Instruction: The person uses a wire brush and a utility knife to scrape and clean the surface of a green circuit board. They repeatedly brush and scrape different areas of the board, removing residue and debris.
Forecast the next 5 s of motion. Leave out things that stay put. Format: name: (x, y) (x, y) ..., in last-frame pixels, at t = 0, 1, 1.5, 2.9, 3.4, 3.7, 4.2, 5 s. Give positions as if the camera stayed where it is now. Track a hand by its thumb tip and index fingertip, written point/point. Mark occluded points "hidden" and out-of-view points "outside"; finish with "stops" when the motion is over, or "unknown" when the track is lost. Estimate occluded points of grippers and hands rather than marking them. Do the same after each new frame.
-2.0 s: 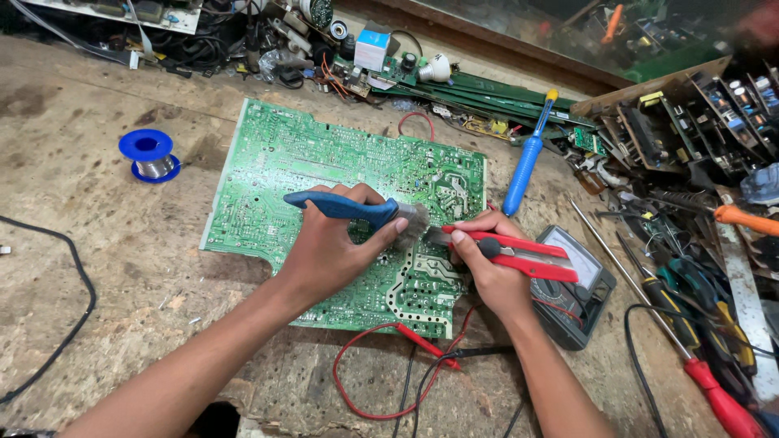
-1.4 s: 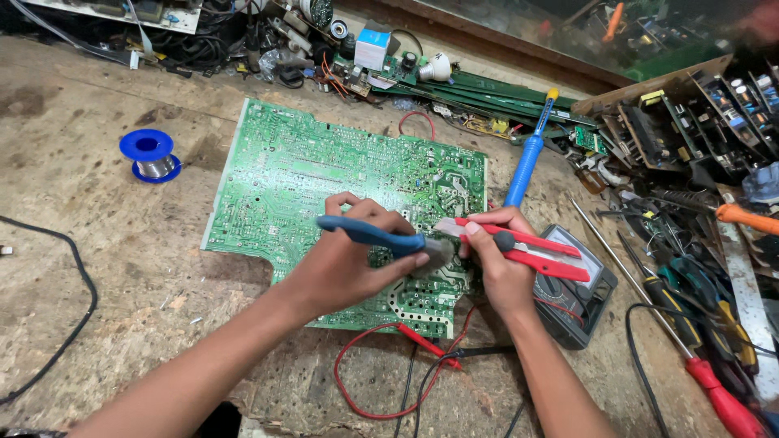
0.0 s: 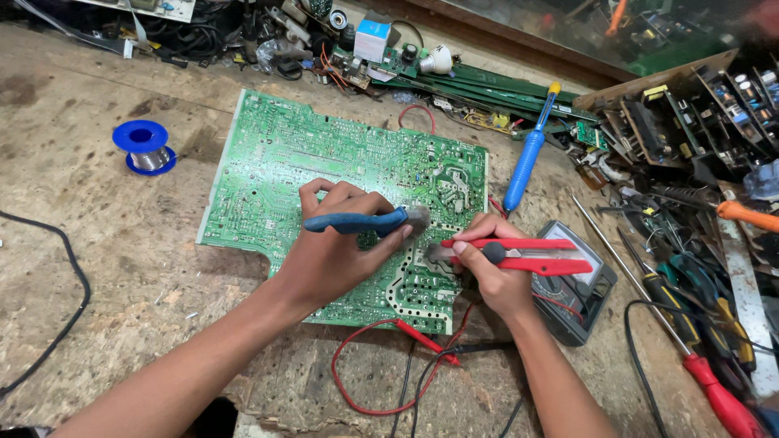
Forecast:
blue-handled brush: (365, 223) (378, 228) (355, 209) (339, 202) (339, 202) (340, 203) (340, 197) (365, 219)
red utility knife: (511, 255) (532, 246) (526, 247) (505, 258) stops
left hand: (403, 229)/(390, 227) (407, 242)/(392, 234) (402, 229)/(382, 226) (385, 213)/(368, 213) (388, 214)/(370, 214) (388, 214)/(371, 214) (386, 211)/(363, 209) (414, 238)/(390, 230)
right hand: (451, 240)/(455, 239) (483, 232)/(485, 232) (477, 235)/(478, 233) (452, 239)/(455, 239) stops

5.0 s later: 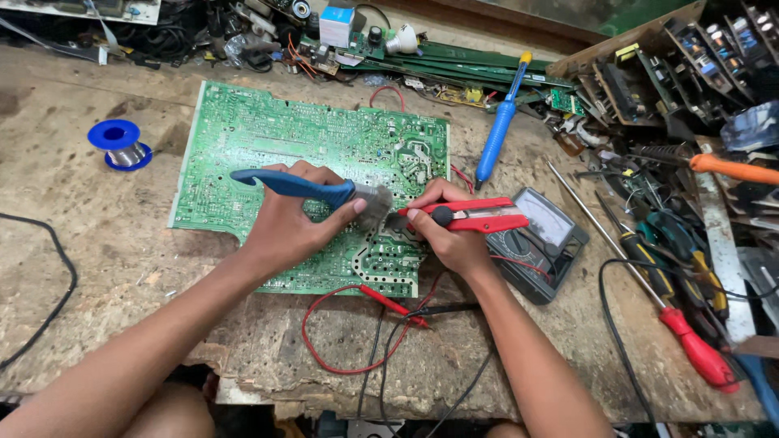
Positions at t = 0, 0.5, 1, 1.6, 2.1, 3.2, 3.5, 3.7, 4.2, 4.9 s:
blue-handled brush: (314, 191) (318, 185) (313, 170) (311, 174) (324, 179) (328, 183) (328, 182) (328, 183) (341, 190) (316, 172)
red utility knife: (458, 215) (459, 215) (460, 219) (469, 221) (484, 224) (473, 229) (477, 225) (471, 227) (495, 217) (474, 228)
left hand: (361, 206)/(342, 201) (363, 201)/(345, 196) (358, 188)/(344, 187) (358, 196)/(346, 195) (358, 197)/(344, 195) (369, 195)/(356, 193) (368, 196)/(356, 193) (368, 197)/(355, 194) (381, 208)/(370, 202) (361, 181)/(346, 181)
right hand: (411, 209)/(411, 207) (412, 206)/(412, 203) (412, 212)/(414, 211) (418, 209)/(421, 211) (439, 205)/(441, 205) (427, 214)/(430, 213) (427, 211)/(429, 212) (424, 212)/(428, 214) (450, 193)/(453, 196) (425, 216)/(428, 218)

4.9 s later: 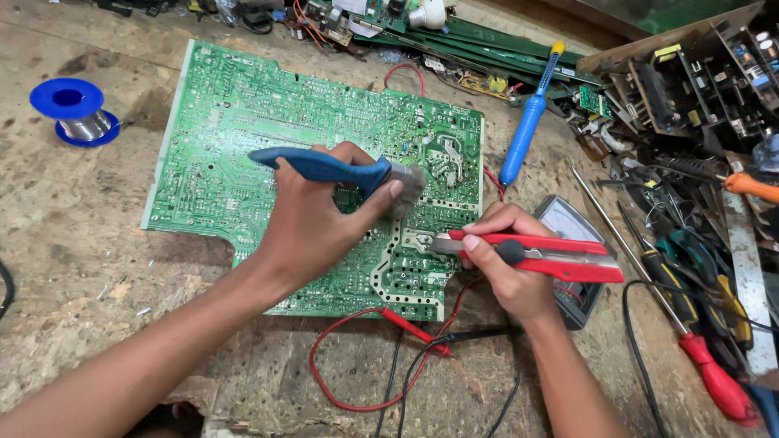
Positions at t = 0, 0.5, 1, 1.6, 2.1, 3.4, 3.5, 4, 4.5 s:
blue-handled brush: (341, 172) (337, 169) (338, 170) (341, 173) (347, 178) (357, 182) (350, 181) stops
left hand: (398, 188)/(377, 185) (397, 192)/(376, 190) (398, 195)/(375, 189) (399, 196)/(377, 190) (404, 204)/(384, 194) (407, 202)/(389, 190) (410, 203)/(393, 192) (402, 196)/(382, 186) (403, 199)/(385, 186)

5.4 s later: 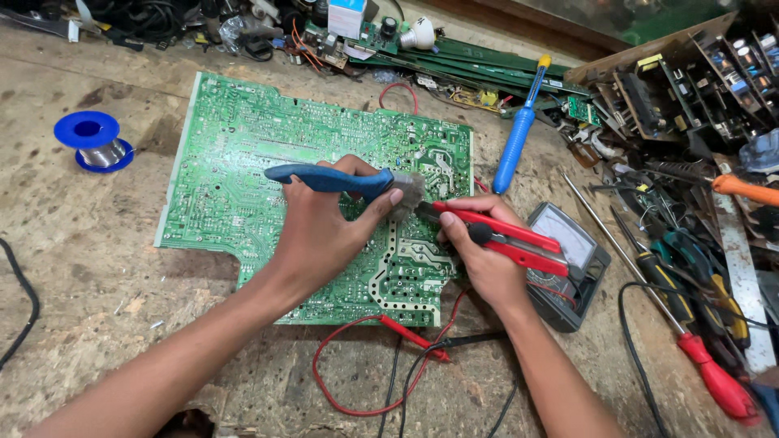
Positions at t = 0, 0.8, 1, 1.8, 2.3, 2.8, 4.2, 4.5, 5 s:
blue-handled brush: (346, 181) (348, 180) (374, 172) (366, 202) stops
red utility knife: (494, 237) (523, 238) (544, 237) (525, 247) (527, 244) (525, 242) (524, 239) (523, 238) (529, 234)
left hand: (398, 197)/(380, 189) (403, 196)/(383, 191) (418, 187)/(398, 181) (410, 223)/(396, 214) (408, 217)/(394, 209) stops
right hand: (448, 213)/(451, 204) (473, 212)/(478, 211) (495, 211)/(496, 208) (469, 234)/(475, 232) (472, 230)/(477, 230) (473, 230)/(477, 228) (471, 230)/(474, 229) (473, 231)/(474, 230) (482, 227)/(484, 228)

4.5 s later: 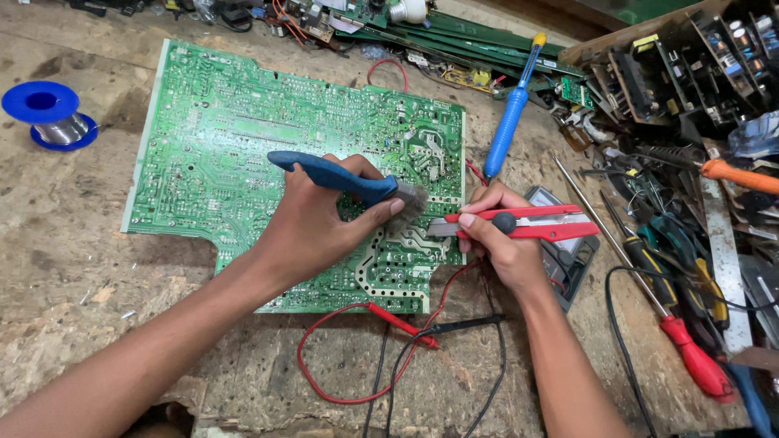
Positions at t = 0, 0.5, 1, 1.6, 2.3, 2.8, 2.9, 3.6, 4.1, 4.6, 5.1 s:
blue-handled brush: (348, 180) (347, 182) (347, 181) (348, 180) (348, 181) (348, 180) (347, 180) (348, 181) (348, 181) (326, 164) (326, 161)
red utility knife: (515, 224) (521, 219) (521, 220) (519, 220) (523, 226) (521, 224) (520, 224) (515, 230) (518, 227) (505, 215) (486, 220)
left hand: (395, 204)/(380, 193) (395, 203)/(378, 193) (395, 204)/(380, 194) (396, 205)/(379, 195) (396, 203)/(380, 194) (395, 203)/(380, 193) (394, 204)/(379, 193) (395, 204)/(380, 194) (395, 204)/(379, 192) (386, 181)/(370, 167) (378, 177)/(365, 164)
right hand: (463, 216)/(465, 216) (472, 212)/(475, 213) (469, 214)/(471, 213) (472, 215)/(473, 213) (465, 224)/(466, 221) (469, 227)/(470, 225) (465, 224)/(466, 222) (459, 216)/(462, 213) (464, 209)/(467, 207) (464, 200)/(468, 171) (448, 210)/(442, 181)

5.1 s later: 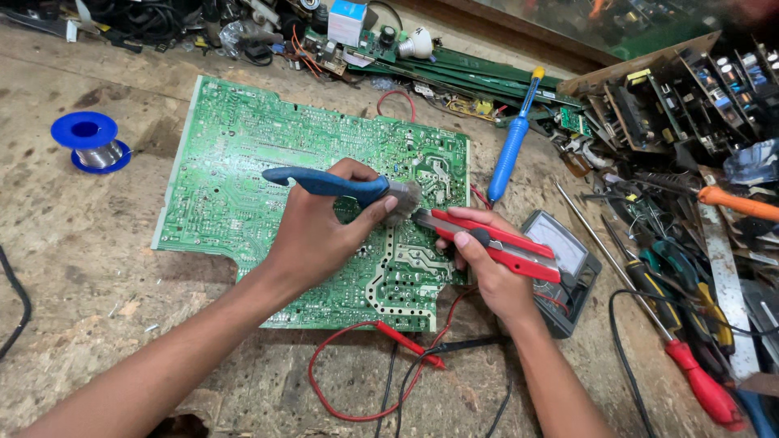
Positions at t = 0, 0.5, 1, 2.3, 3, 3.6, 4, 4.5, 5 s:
blue-handled brush: (343, 186) (340, 184) (343, 185) (200, 95) (179, 97) (189, 92) (227, 110) (290, 151) (302, 159)
red utility knife: (491, 242) (488, 244) (487, 248) (509, 233) (546, 233) (528, 235) (562, 224) (495, 223) (468, 195)
large green circuit board: (316, 202) (316, 202) (316, 202) (328, 205) (338, 202) (337, 207) (365, 212) (353, 213) (353, 213)
left hand: (391, 201)/(378, 189) (389, 200)/(376, 190) (390, 201)/(380, 192) (269, 108)/(243, 101) (253, 88)/(232, 90) (263, 109)/(241, 97) (298, 126)/(277, 117) (346, 156)/(330, 149) (355, 170)/(342, 161)
right hand: (455, 232)/(449, 205) (448, 236)/(441, 210) (447, 238)/(439, 216) (491, 220)/(486, 194) (532, 217)/(524, 192) (525, 217)/(513, 197) (562, 206)/(548, 188) (465, 198)/(454, 175) (415, 184)/(424, 168)

